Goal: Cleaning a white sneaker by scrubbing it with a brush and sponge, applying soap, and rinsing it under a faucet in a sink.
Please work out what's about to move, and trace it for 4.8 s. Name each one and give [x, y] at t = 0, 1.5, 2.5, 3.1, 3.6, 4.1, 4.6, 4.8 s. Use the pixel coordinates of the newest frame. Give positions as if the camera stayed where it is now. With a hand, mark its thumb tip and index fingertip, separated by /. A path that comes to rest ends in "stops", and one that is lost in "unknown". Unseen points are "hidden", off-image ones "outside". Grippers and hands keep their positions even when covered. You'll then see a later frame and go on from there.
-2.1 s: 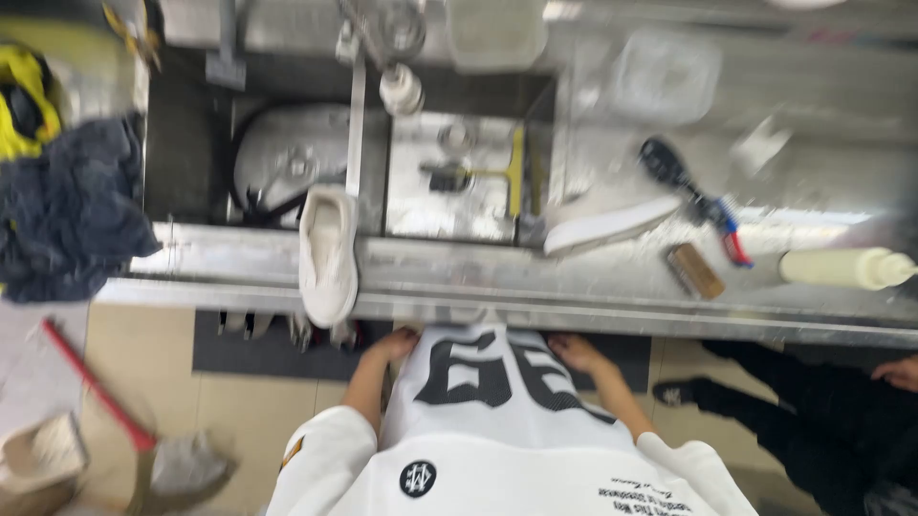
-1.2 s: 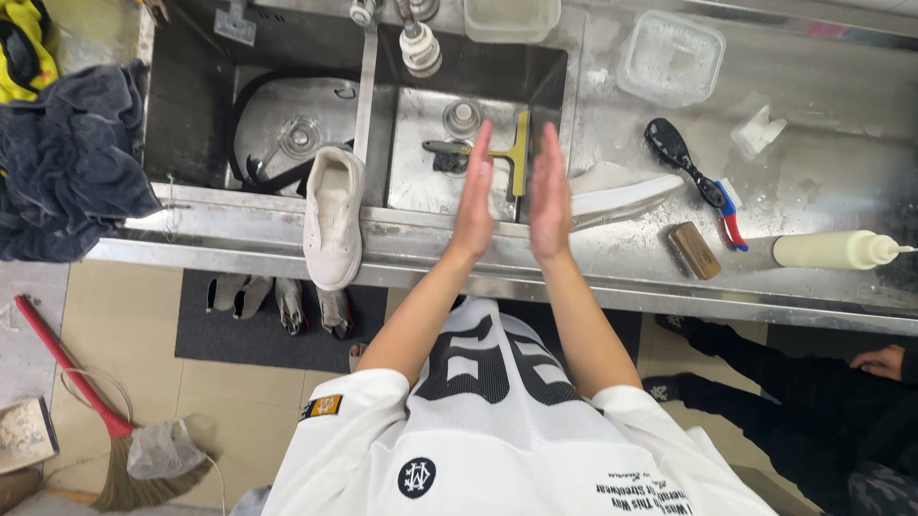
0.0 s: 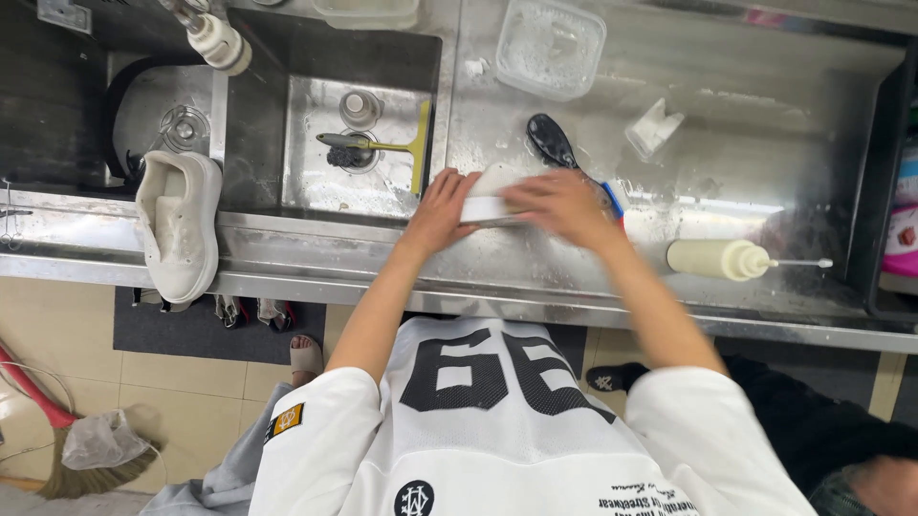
white sneaker: [492, 201] [495, 205] [500, 176] [513, 148] [533, 158] [512, 151] [507, 160] [518, 180]
wooden block brush: [534, 205] [523, 216] [534, 207] [525, 210] [550, 180] [532, 185] [523, 214] [539, 171]
left hand: [474, 230]/[481, 175] [474, 229]/[484, 180] [470, 211]/[489, 133] [491, 195]/[498, 125] [507, 209]/[524, 148] [499, 196]/[505, 134] [499, 199]/[499, 130] [527, 222]/[529, 150]
right hand: [516, 213]/[499, 195] [512, 233]/[505, 207] [525, 212]/[542, 184] [511, 218]/[538, 189] [522, 185]/[560, 145] [514, 197]/[555, 160] [513, 222]/[537, 189] [519, 184]/[553, 142]

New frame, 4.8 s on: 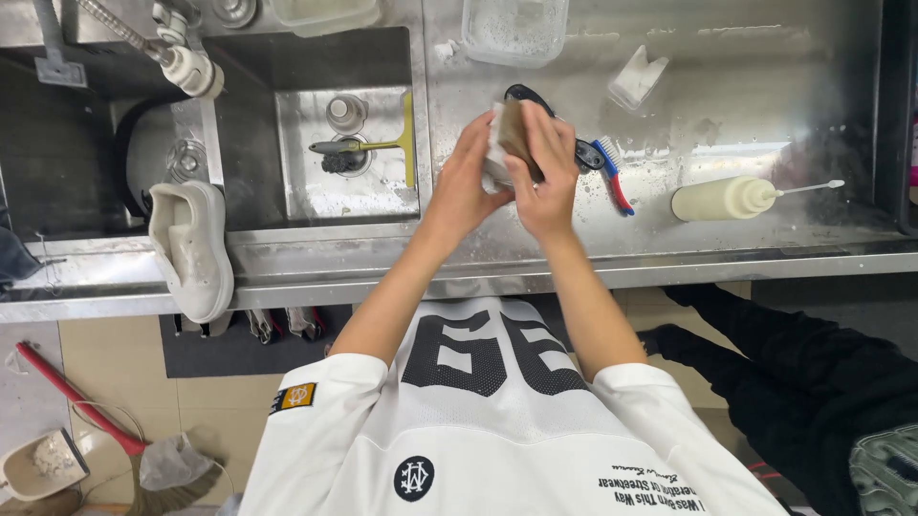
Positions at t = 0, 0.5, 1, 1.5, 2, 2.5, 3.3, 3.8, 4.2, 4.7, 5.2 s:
white sneaker: [496, 151] [505, 133] [538, 126] [520, 143] [555, 138] [544, 140] [514, 187] [457, 212] [446, 213] [462, 227] [466, 212]
wooden block brush: [516, 138] [535, 165] [542, 150] [533, 116] [543, 140] [559, 169] [533, 148] [476, 198] [471, 159] [489, 185] [439, 230]
left hand: [520, 193]/[507, 120] [509, 185]/[500, 111] [549, 176]/[521, 107] [540, 185]/[520, 120] [570, 164]/[546, 111] [548, 179]/[528, 111] [488, 205]/[503, 148] [461, 222]/[448, 168] [440, 225]/[420, 189] [449, 222]/[442, 206] [450, 232]/[429, 211]
right hand: [503, 155]/[528, 106] [525, 177]/[547, 144] [536, 167]/[553, 132] [530, 129]/[545, 89] [544, 157]/[551, 121] [557, 187]/[565, 150] [530, 162]/[516, 127] [474, 216]/[465, 178] [471, 171]/[458, 142] [494, 200]/[485, 170] [445, 236]/[440, 200]

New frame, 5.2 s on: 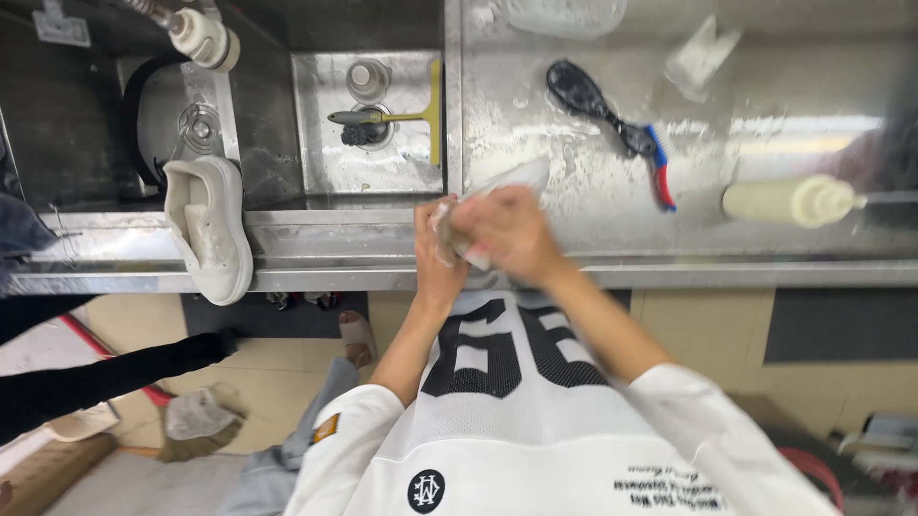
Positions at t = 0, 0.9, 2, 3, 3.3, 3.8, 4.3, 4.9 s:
white sneaker: [495, 208] [511, 174] [545, 169] [548, 163] [550, 190] [518, 240] [512, 250] [505, 222]
wooden block brush: [466, 229] [560, 157] [554, 138] [569, 153] [566, 129] [523, 215] [511, 232] [541, 197]
left hand: [476, 227]/[456, 206] [520, 233]/[491, 135] [561, 217]/[559, 138] [562, 199]/[549, 122] [572, 241]/[572, 145] [558, 229]/[562, 198] [553, 230]/[539, 208] [543, 245]/[536, 216]
right hand: [472, 235]/[470, 196] [574, 138]/[574, 112] [547, 145]/[574, 101] [564, 157]/[581, 119] [559, 136]/[563, 84] [505, 236]/[500, 197] [499, 253]/[485, 211] [525, 217]/[519, 170]

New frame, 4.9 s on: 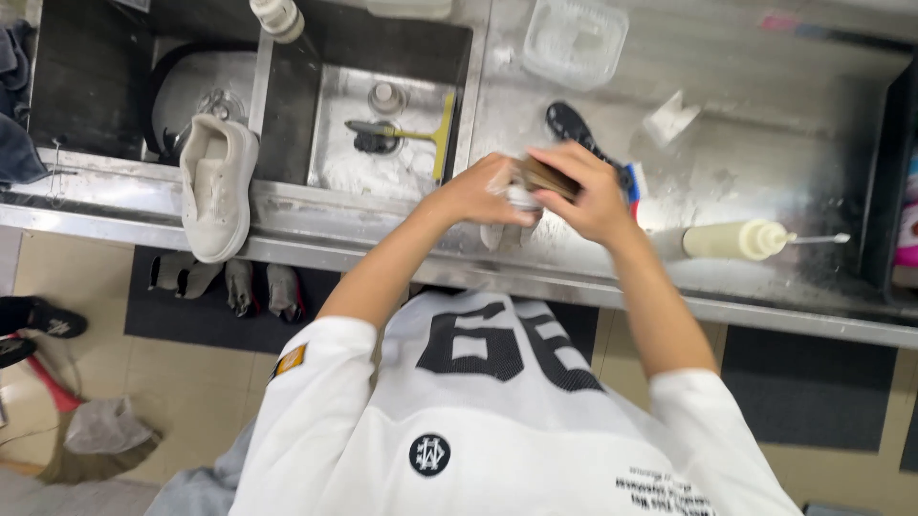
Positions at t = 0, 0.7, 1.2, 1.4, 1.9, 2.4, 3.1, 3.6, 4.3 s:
white sneaker: [509, 205] [502, 205] [500, 195] [494, 211] [508, 194] [526, 196] [501, 184] [536, 188] [526, 194]
wooden block brush: [546, 178] [533, 172] [535, 173] [505, 183] [549, 178] [555, 158] [556, 221] [639, 265] [631, 263]
pale yellow squeeze bottle: [734, 239] [734, 239] [734, 239] [734, 239] [734, 239] [734, 239] [734, 239] [734, 239] [604, 188]
left hand: [540, 227]/[536, 204] [527, 208]/[525, 183] [510, 209]/[514, 181] [515, 224]/[517, 201] [509, 213]/[502, 175] [538, 212]/[532, 176] [496, 183]/[487, 147] [609, 175]/[603, 160] [526, 196]/[513, 205]
right hand: [531, 193]/[531, 152] [517, 190]/[519, 146] [515, 190]/[530, 148] [494, 201]/[500, 155] [538, 189]/[545, 158] [544, 178]/[543, 139] [548, 233]/[554, 201] [645, 279]/[663, 262] [604, 220]/[605, 173]

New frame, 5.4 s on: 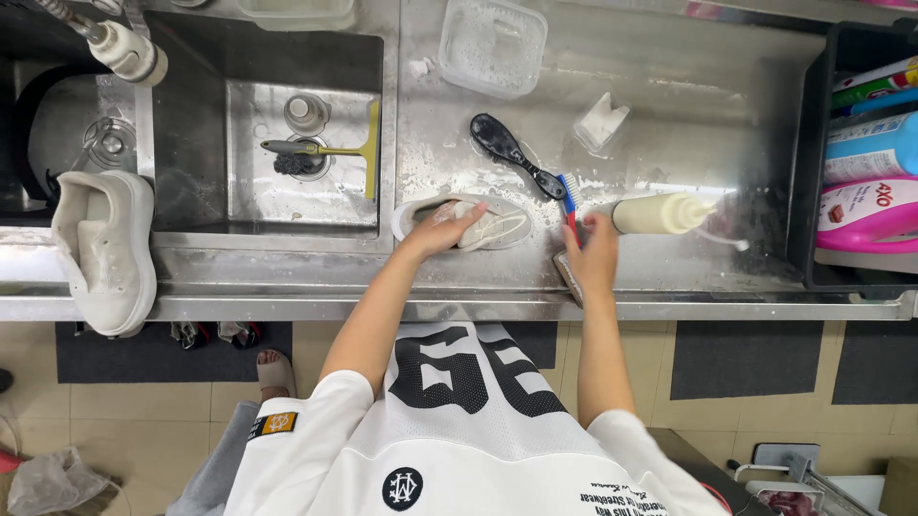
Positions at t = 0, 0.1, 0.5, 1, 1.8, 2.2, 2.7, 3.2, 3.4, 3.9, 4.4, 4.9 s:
white sneaker: [463, 224] [461, 219] [449, 198] [451, 198] [448, 197] stops
blue and red scrub brush: [569, 208] [576, 193] [491, 41] [484, 60] [516, 152] [622, 247] [667, 261] [488, 61] [497, 92] [470, 182] [458, 171] [458, 180]
left hand: [487, 208]/[463, 214] [475, 198]/[455, 211] [449, 170]/[458, 179] [462, 182]/[449, 185] [440, 172]/[456, 172] [430, 179]/[450, 180] [430, 179]/[449, 182] [432, 172]/[446, 173] [433, 168]/[449, 168] [437, 162]/[464, 163] [432, 165]/[462, 167] [439, 163]/[463, 167]
right hand: [564, 228]/[586, 220] [581, 209]/[590, 198] [497, 49]/[498, 40] [494, 67]/[493, 63] [542, 157]/[525, 154] [655, 271]/[616, 238] [713, 289]/[655, 257] [496, 80]/[500, 66] [504, 107]/[509, 87] [479, 205]/[481, 199] [469, 194]/[477, 165] [468, 203]/[478, 175]

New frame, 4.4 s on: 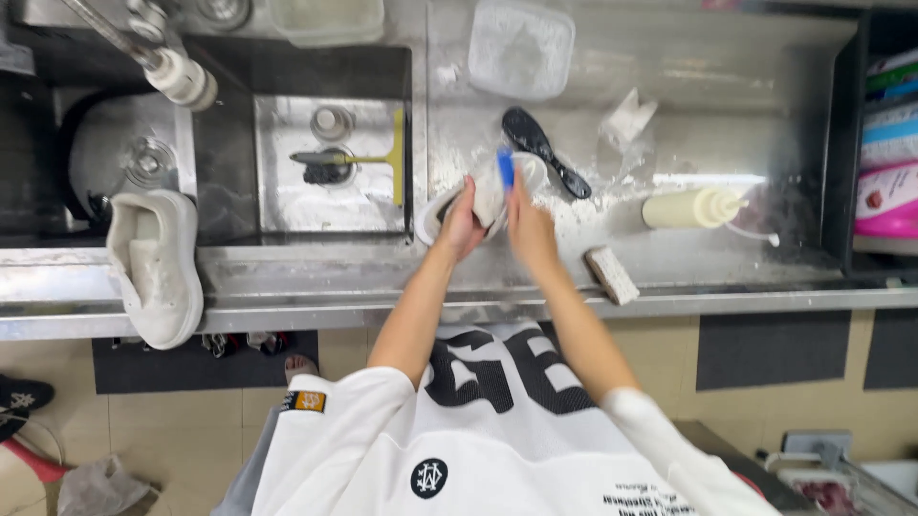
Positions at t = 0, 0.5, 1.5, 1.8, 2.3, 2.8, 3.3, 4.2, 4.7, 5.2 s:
blue and red scrub brush: [508, 179] [509, 189] [497, 181] [508, 158] [510, 164] [506, 177] [490, 198] [480, 179] [481, 204] [487, 235]
left hand: [470, 171]/[498, 171] [478, 170]/[499, 172] [470, 168]/[485, 175] [485, 171]/[502, 174] [487, 170]/[495, 177] [472, 162]/[497, 163] [459, 161]/[497, 166] [462, 169]/[497, 174] [455, 162]/[494, 175] [450, 158]/[497, 161]
right hand: [510, 199]/[516, 169] [509, 208]/[517, 179] [498, 206]/[503, 175] [510, 171]/[515, 144] [507, 182]/[516, 151] [504, 197]/[512, 172] [493, 226]/[498, 187] [484, 197]/[486, 160] [482, 225]/[485, 187] [494, 251]/[490, 217]

